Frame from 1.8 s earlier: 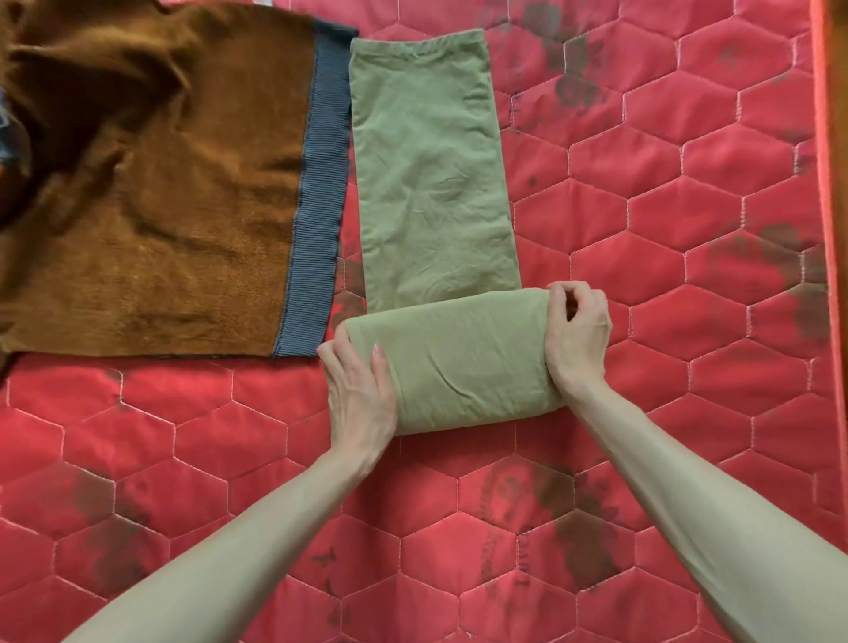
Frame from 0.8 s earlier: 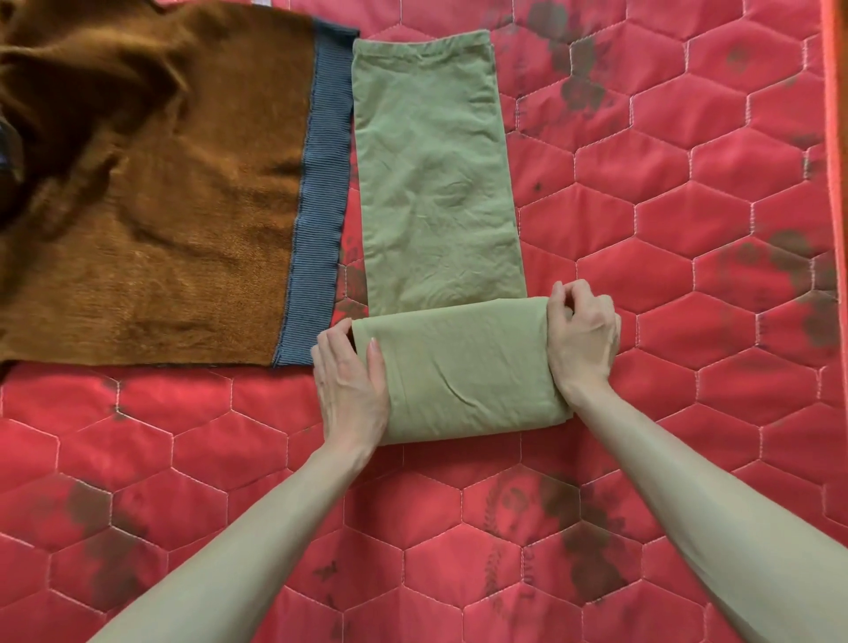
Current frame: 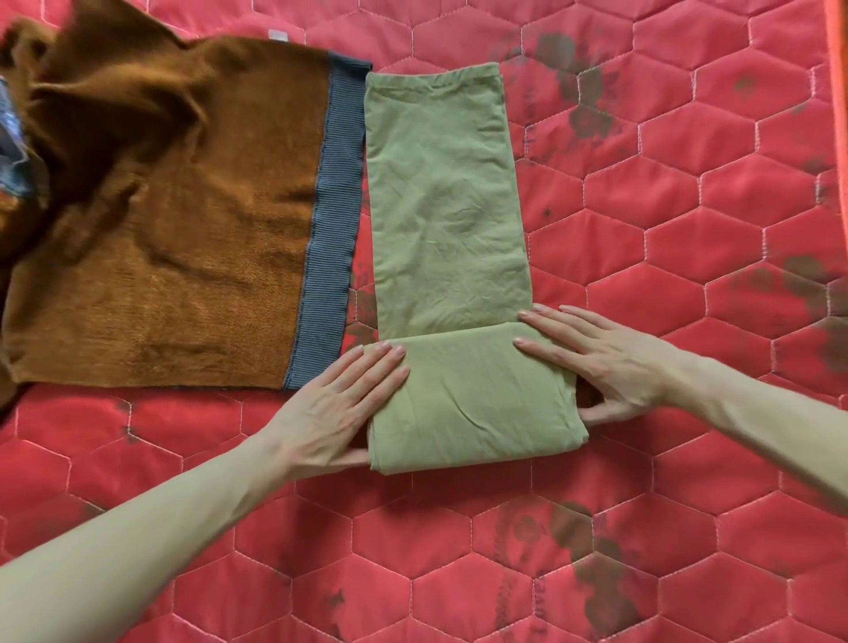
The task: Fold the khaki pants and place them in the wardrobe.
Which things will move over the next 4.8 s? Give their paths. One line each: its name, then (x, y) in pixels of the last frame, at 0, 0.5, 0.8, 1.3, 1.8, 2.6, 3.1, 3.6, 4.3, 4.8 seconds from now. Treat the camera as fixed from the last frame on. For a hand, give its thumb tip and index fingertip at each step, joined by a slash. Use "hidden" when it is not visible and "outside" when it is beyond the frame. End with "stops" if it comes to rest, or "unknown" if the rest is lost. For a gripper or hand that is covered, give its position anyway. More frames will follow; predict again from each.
khaki pants: (461, 338) (455, 336) (448, 296) (447, 292) (453, 291) (440, 236) (433, 236) (449, 270) (327, 309) hidden
left hand: (395, 452)/(401, 361) (395, 401)/(392, 368) (376, 339)/(373, 338) (349, 346)/(338, 296) (342, 354)/(386, 289) (382, 245)/(345, 250) (386, 228)/(343, 238) (401, 268)/(392, 255) outside/(111, 259) unknown
right hand: (562, 411)/(520, 332) (531, 383)/(508, 383) (513, 308)/(542, 299) (542, 314)/(550, 266) (582, 315)/(524, 272) (527, 250)/(521, 266) (487, 203)/(528, 175) (508, 220)/(536, 213) (573, 3)/(574, 62) unknown

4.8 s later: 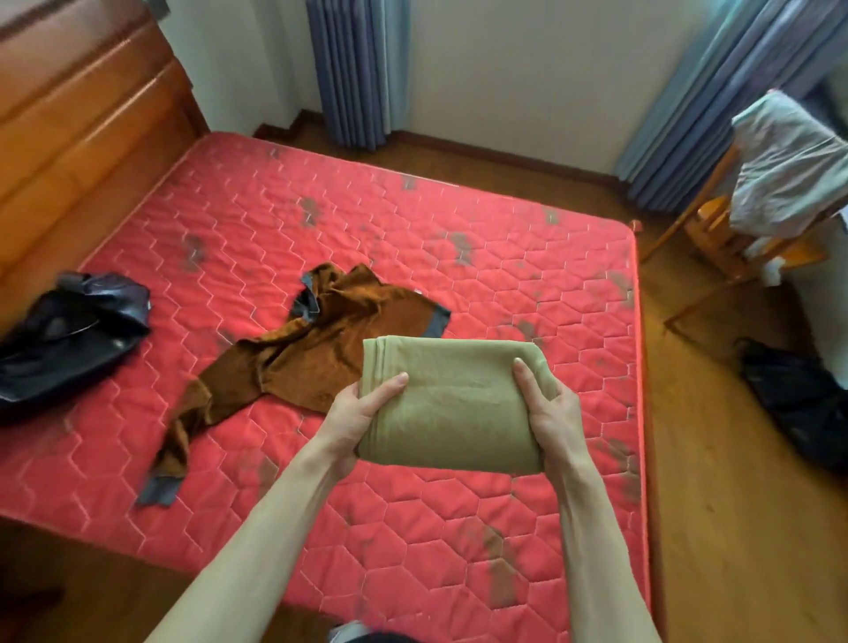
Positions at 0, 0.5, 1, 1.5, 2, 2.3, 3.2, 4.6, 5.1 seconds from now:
khaki pants: (454, 404) (327, 473) outside outside outside hidden hidden hidden hidden
left hand: (406, 380)/(405, 384) (231, 486)/(260, 475) outside outside unknown
right hand: (517, 362)/(510, 374) (388, 379)/(382, 398) (31, 459)/(78, 476) outside outside unknown

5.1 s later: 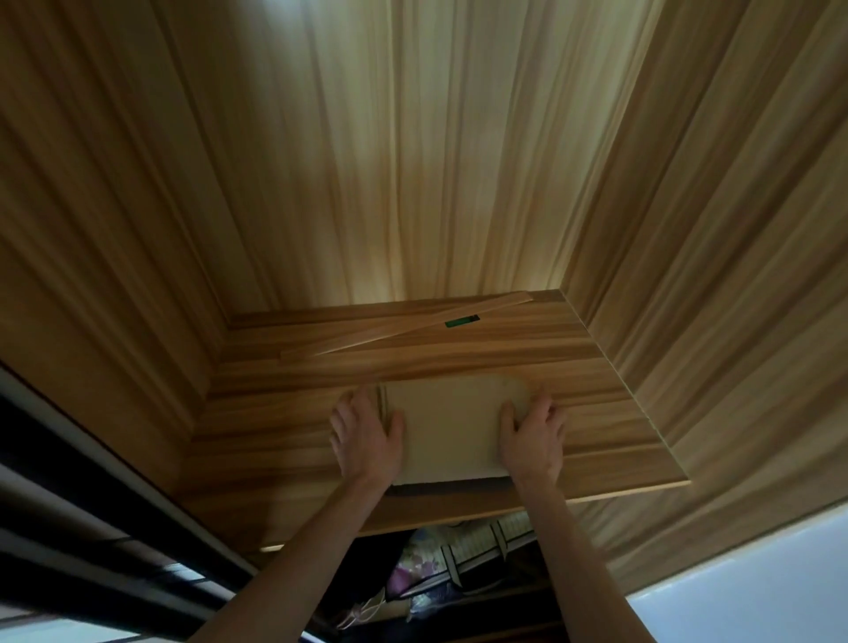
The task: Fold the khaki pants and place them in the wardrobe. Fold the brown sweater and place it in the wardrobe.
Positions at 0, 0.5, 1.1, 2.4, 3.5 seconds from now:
khaki pants: (449, 428) (445, 432) (430, 442) hidden hidden
left hand: (397, 409)/(363, 388) (423, 423)/(405, 392) (392, 461)/(373, 412) unknown
right hand: (507, 407)/(538, 396) (468, 411)/(477, 383) (471, 450)/(498, 407) unknown

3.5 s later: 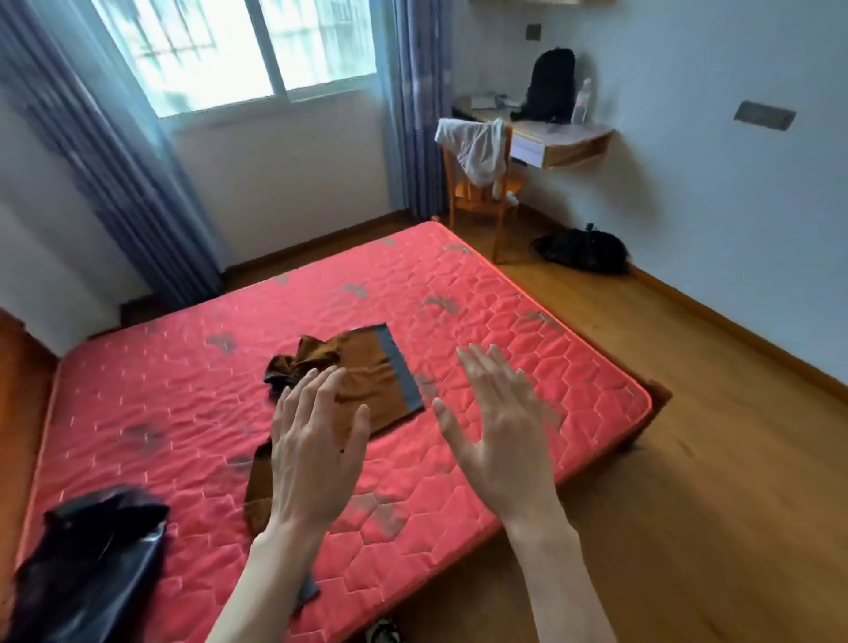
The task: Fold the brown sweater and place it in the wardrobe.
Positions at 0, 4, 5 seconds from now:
brown sweater with gray trim: (358, 388) (301, 378) (336, 239)
left hand: (362, 407)/(341, 371) (245, 379)/(243, 387) (232, 194)/(227, 206)
right hand: (438, 400)/(464, 349) (318, 336)/(316, 323) (343, 176)/(340, 172)

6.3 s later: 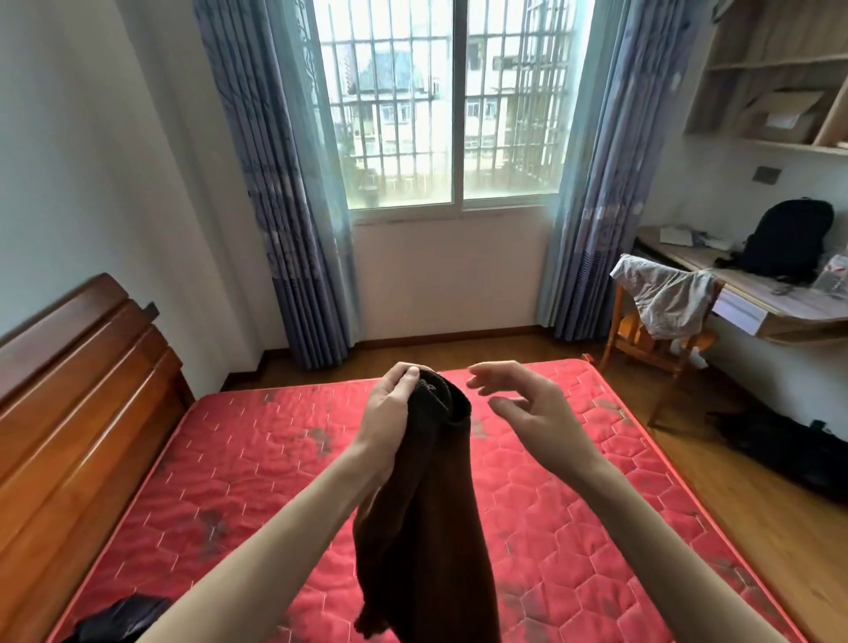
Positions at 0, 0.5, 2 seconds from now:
brown sweater with gray trim: (427, 517) (421, 504) (425, 406)
left hand: (416, 374)/(433, 386) (406, 419)/(403, 389) (326, 334)/(328, 326)
right hand: (493, 403)/(472, 367) (434, 397)/(443, 396) (497, 312)/(503, 305)

